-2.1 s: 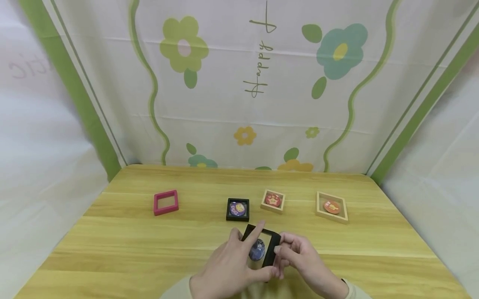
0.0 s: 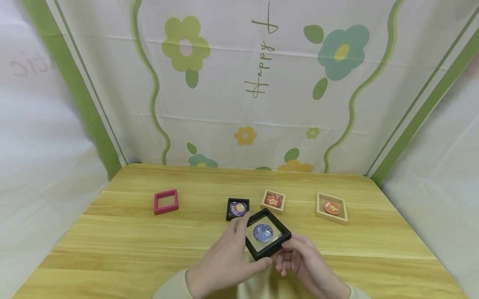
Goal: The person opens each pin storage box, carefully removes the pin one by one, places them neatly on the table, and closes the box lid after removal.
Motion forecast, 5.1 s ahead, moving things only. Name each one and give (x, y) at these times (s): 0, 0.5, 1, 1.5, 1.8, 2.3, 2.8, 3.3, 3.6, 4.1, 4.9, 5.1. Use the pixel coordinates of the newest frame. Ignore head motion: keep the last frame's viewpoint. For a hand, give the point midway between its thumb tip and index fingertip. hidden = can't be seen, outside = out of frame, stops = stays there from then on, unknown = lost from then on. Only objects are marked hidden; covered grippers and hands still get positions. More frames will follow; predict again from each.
round blue pin badge: (263, 233) (267, 225) (265, 226) (265, 232) (263, 233) (262, 233) (261, 234) (257, 231) (259, 233) (262, 238) (270, 246) (271, 246)
left hand: (261, 235) (255, 226) (255, 224) (253, 220) (250, 219) (249, 218) (247, 217) (246, 214) (244, 214) (248, 218) (260, 227) (260, 227)
right hand: (278, 248) (279, 246) (278, 248) (277, 251) (277, 253) (274, 254) (272, 255) (279, 242) (283, 237) (277, 245) (270, 251) (270, 251)

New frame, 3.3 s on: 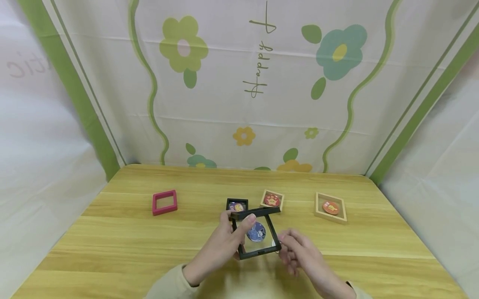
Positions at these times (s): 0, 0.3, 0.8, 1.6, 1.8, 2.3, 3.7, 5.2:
large black pin display box: (256, 233) (257, 234) (261, 239) (268, 243) (268, 243) (268, 243) (260, 234) (256, 228)
round blue pin badge: (256, 232) (257, 233) (261, 238) (269, 247) (270, 247) (273, 247) (279, 251) (289, 226)
left hand: (244, 214) (243, 215) (247, 218) (259, 228) (259, 228) (260, 229) (252, 220) (249, 215)
right hand: (277, 242) (282, 237) (275, 245) (268, 251) (268, 251) (270, 255) (278, 261) (288, 231)

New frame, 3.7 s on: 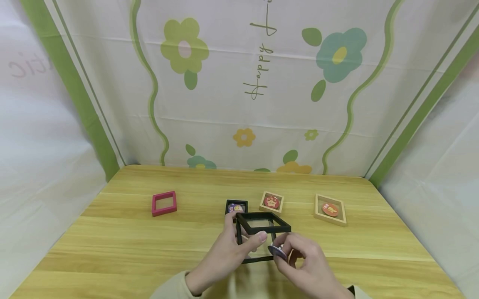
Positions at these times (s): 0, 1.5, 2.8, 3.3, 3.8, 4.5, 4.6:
large black pin display box: (260, 236) (255, 230) stops
round blue pin badge: (278, 252) (288, 227) (296, 241) (298, 247) stops
right hand: (278, 263) (288, 233) (296, 239) (299, 248) (298, 249) (299, 243) (299, 243)

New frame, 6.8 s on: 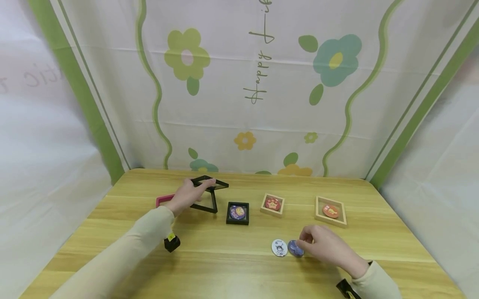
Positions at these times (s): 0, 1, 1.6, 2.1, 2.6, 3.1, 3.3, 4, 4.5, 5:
large black pin display box: (205, 194) (203, 201) (199, 202) (199, 202) (196, 202) (192, 201) stops
left hand: (210, 182) (203, 186) (199, 192) (196, 192) (189, 192) (184, 191) (183, 191) (183, 196) (184, 206) (184, 210)

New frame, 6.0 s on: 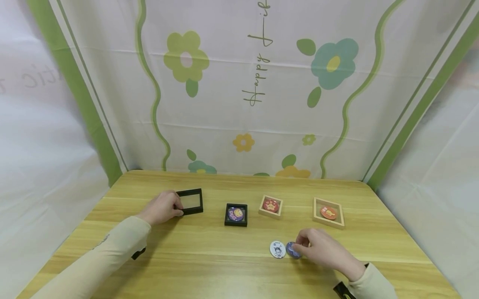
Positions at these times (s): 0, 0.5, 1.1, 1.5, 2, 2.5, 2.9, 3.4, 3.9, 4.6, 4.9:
large beige display box with orange-red pin: (328, 213) (328, 213) (328, 213) (328, 213) (328, 213) (328, 213) (328, 213) (327, 212) (327, 212) (318, 207) (303, 207)
left hand: (180, 214) (179, 216) (179, 216) (177, 217) (193, 214) (204, 224) (201, 228) (200, 225) (198, 226) (198, 229) (199, 230)
right hand: (294, 251) (295, 252) (295, 252) (295, 251) (300, 243) (321, 217) (327, 208) (327, 210) (331, 216) (321, 209) (305, 210)

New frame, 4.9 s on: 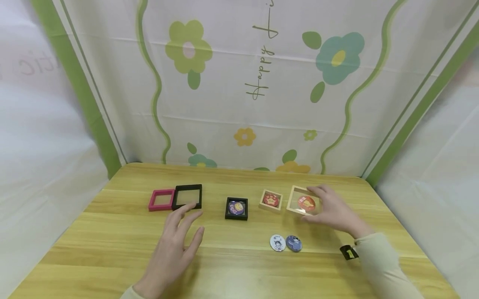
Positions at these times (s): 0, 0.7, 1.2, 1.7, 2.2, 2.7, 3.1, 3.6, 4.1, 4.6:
large beige display box with orange-red pin: (305, 202) (272, 216) (256, 228) (255, 230) (254, 230) (248, 212) stops
left hand: (202, 223) (213, 228) (226, 232) (243, 234) (246, 232) (241, 216) (243, 217) stops
right hand: (306, 205) (271, 219) (254, 231) (253, 232) (251, 233) (258, 214) (257, 218) stops

